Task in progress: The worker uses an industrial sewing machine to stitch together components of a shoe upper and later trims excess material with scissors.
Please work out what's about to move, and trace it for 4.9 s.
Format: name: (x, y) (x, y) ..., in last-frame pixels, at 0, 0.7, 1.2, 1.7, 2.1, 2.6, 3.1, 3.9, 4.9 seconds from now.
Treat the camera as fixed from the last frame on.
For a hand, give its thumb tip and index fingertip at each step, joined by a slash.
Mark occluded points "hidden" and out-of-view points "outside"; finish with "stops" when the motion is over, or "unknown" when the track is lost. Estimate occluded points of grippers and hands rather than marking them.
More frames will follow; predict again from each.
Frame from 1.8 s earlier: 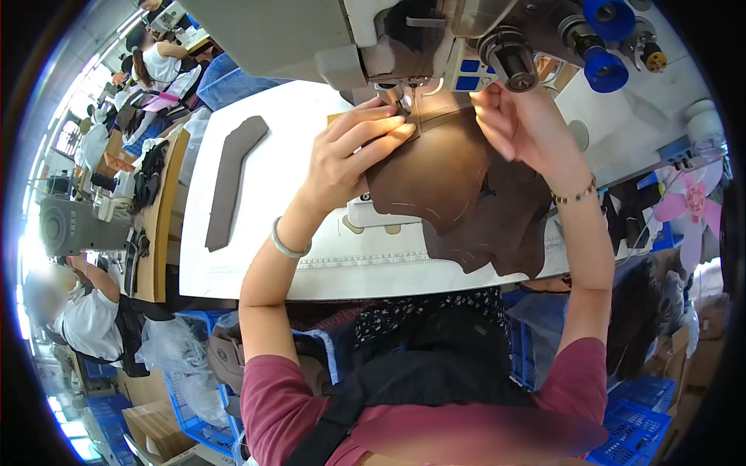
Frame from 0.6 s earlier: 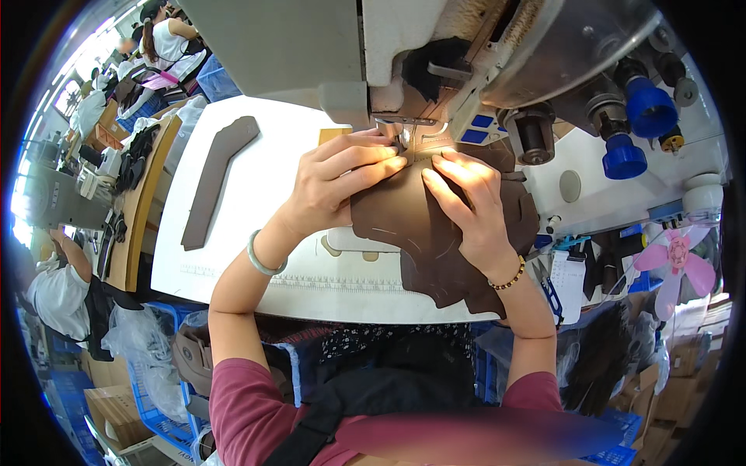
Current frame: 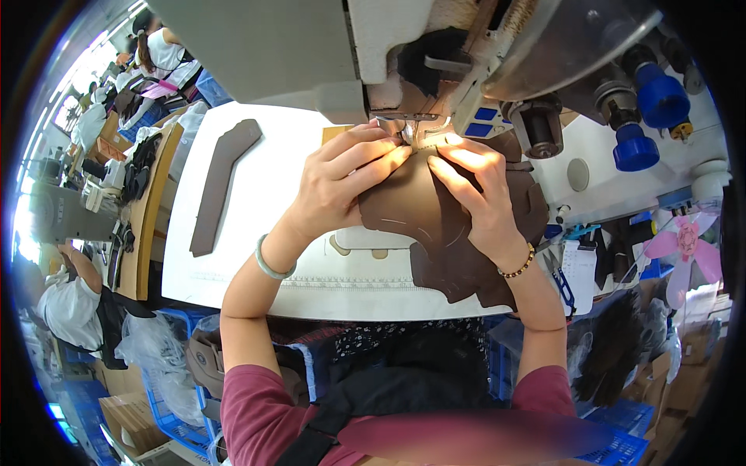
stitched brown leather shoe upper: (414, 192) (414, 185) (411, 179) (416, 174) (424, 169) (408, 158) (411, 159) (412, 154) (402, 152)
left hand: (393, 190)/(399, 156) (384, 180)/(397, 148) (393, 184)/(399, 144) (375, 167)/(375, 127) (373, 169)/(390, 132) (382, 182)/(405, 149) (382, 182)/(406, 147) (380, 179)/(403, 147) (377, 185)/(399, 161)
right hand: (447, 194)/(434, 163) (444, 185)/(430, 159) (445, 177)/(436, 147) (432, 183)/(450, 142) (681, 241)/(686, 236) (714, 197)/(713, 197) (717, 197)/(714, 196) (503, 106)/(482, 152) (445, 188)/(441, 176)

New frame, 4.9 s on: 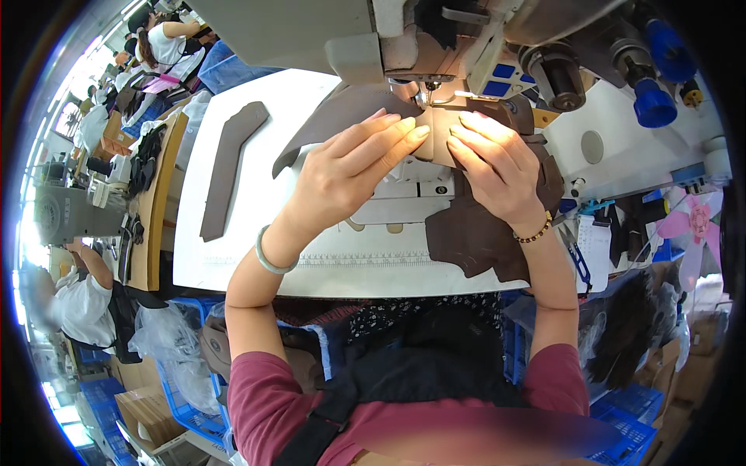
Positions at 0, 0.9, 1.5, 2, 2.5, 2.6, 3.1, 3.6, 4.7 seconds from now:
stitched brown leather shoe upper: (414, 121) (423, 128) (420, 120) (425, 128) (426, 124) (424, 122) (426, 120) (428, 120) (403, 107)
left hand: (389, 156)/(411, 130) (388, 155)/(414, 133) (390, 147)/(416, 132) (393, 149)/(412, 136) (394, 149)/(412, 131) (398, 148)/(413, 129) (400, 146)/(412, 125) (398, 141)/(408, 126) (382, 127)/(396, 111)
right hand: (459, 158)/(455, 145) (470, 156)/(463, 144) (470, 157)/(464, 138) (463, 159)/(462, 139) (461, 155)/(461, 131) (462, 155)/(462, 132) (469, 145)/(463, 122) (464, 144)/(465, 124) (475, 114)/(468, 100)

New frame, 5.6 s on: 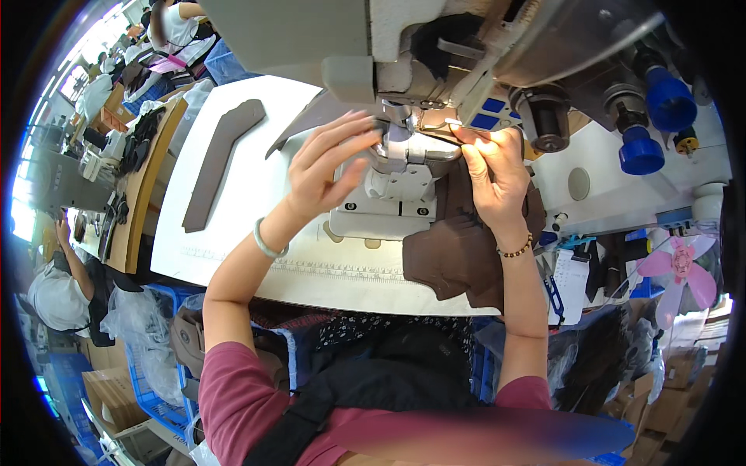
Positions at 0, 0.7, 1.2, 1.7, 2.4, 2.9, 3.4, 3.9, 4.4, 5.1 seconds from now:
stitched brown leather shoe upper: (338, 114) (171, 149) (146, 219) (139, 307) (225, 358) (192, 348) stops
angled brown leather strip: (214, 158) (214, 158) (214, 158) (214, 158) (214, 158) (214, 158) (229, 153) (287, 202) (313, 197) (377, 243)
brown leather panel with round badge: hidden hidden hidden hidden (486, 177) (486, 177) (495, 177) (528, 164) (457, 222) (446, 216)
left hand: (367, 159)/(377, 141) (210, 128)/(221, 102) (190, 184)/(196, 151) (173, 250)/(165, 227) (219, 369)/(228, 377) (210, 176)/(200, 169) (217, 144)/(195, 123) (292, 153)/(265, 137) (297, 141)/(270, 139) (372, 217)/(386, 203)
right hand: (458, 150)/(463, 140) (497, 149)/(492, 135) (465, 186)/(460, 175) (483, 190)/(478, 178) (535, 167)/(530, 155) (492, 145)/(508, 141) (484, 149)/(530, 128) (570, 131)/(569, 141) (477, 169)/(479, 178) (454, 170)/(481, 186)

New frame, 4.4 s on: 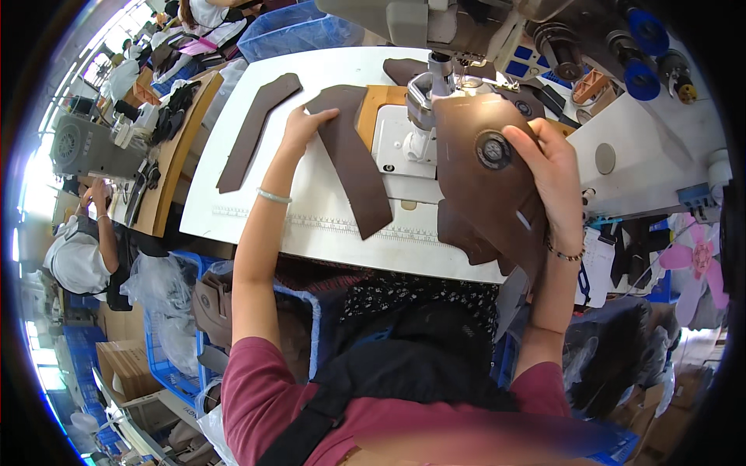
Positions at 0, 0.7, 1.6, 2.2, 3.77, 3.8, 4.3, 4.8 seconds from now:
angled brown leather strip: (352, 157) (419, 182) (426, 192) (436, 197) (438, 191) (438, 191) (435, 188) (432, 185)
left hand: (335, 112)/(307, 110) (412, 167)/(424, 159) (391, 173)/(442, 129) (411, 176)/(449, 141) (400, 179)/(465, 139) (401, 178)/(464, 139) unknown
right hand: (510, 130)/(511, 141) (488, 134)/(513, 152) (494, 128)/(501, 142) (500, 126)/(492, 123) (502, 129)/(493, 117) (503, 129)/(493, 117) (504, 131)/(496, 115) (501, 132)/(495, 124)

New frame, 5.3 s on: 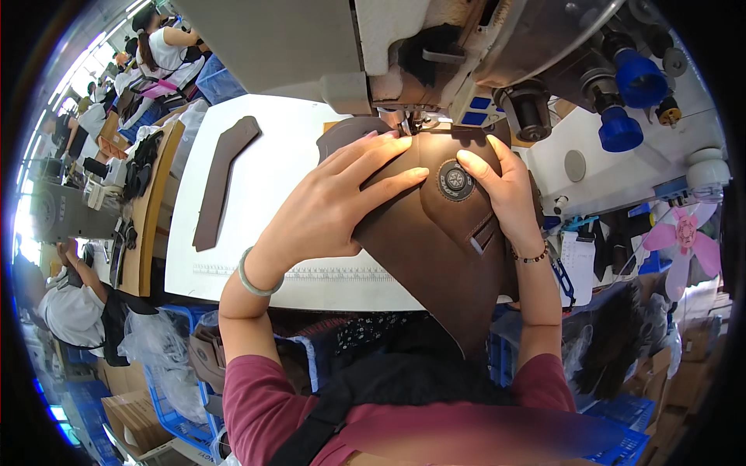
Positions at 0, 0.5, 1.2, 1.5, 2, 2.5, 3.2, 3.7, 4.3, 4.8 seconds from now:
angled brown leather strip: (399, 231) (396, 238) (400, 248) (407, 248) (410, 246) (411, 236) (413, 223) (416, 211) (441, 212) (426, 221)
brown leather panel with round badge: (462, 210) (457, 210) (457, 208) (460, 206) (468, 210) (469, 197) (470, 180) (468, 169) (466, 159) (467, 167)
left hand: (372, 221)/(424, 174) (375, 212)/(411, 169) (388, 214)/(404, 197) (397, 208)/(411, 198) (400, 210)/(409, 201) (401, 203)/(413, 185) (395, 191)/(410, 171) (403, 187)/(412, 155) (388, 176)/(406, 158) (399, 188)/(413, 171)
right hand: (465, 154)/(457, 146) (454, 182)/(446, 158) (453, 190)/(442, 166) (458, 187)/(443, 161) (467, 167)/(461, 156) (467, 152)/(460, 141) (477, 121)/(477, 138) (486, 119)/(489, 138) (481, 147)/(470, 131) (477, 144)/(470, 127)

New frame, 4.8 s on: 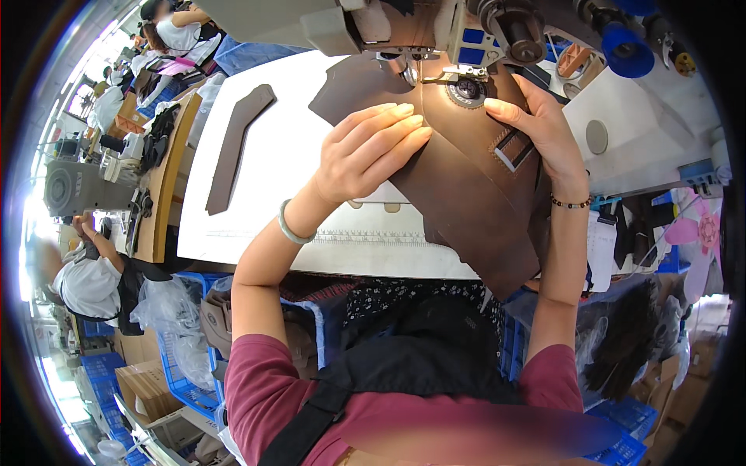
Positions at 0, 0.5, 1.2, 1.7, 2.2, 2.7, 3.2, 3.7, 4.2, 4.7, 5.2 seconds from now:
angled brown leather strip: (434, 181) (426, 177) (437, 178) (435, 165) (428, 156) (423, 163) (415, 162) (401, 162) (389, 168) (393, 168) (395, 162)
brown leather panel with round badge: (480, 128) (478, 129) (489, 132) (488, 122) (482, 119) (483, 129) (476, 138) (466, 141) (464, 129) stops
left hand: (406, 146)/(420, 127) (409, 138)/(417, 133) (415, 151)/(427, 134) (417, 139)/(425, 121) (416, 135)/(422, 108) (420, 152)/(429, 113) (408, 160)/(421, 112) (406, 156)/(417, 112) (400, 148)/(415, 115) (404, 161)/(419, 141) (407, 157)/(419, 148)
right hand: (490, 103)/(483, 87) (486, 104)/(483, 97) (493, 104)/(489, 83) (493, 91)/(488, 79) (491, 87)/(490, 70) (494, 90)/(491, 82) (495, 98)/(493, 93) (495, 106)/(492, 97) (476, 137)/(460, 126) (477, 135)/(461, 124) (486, 117)/(472, 118)

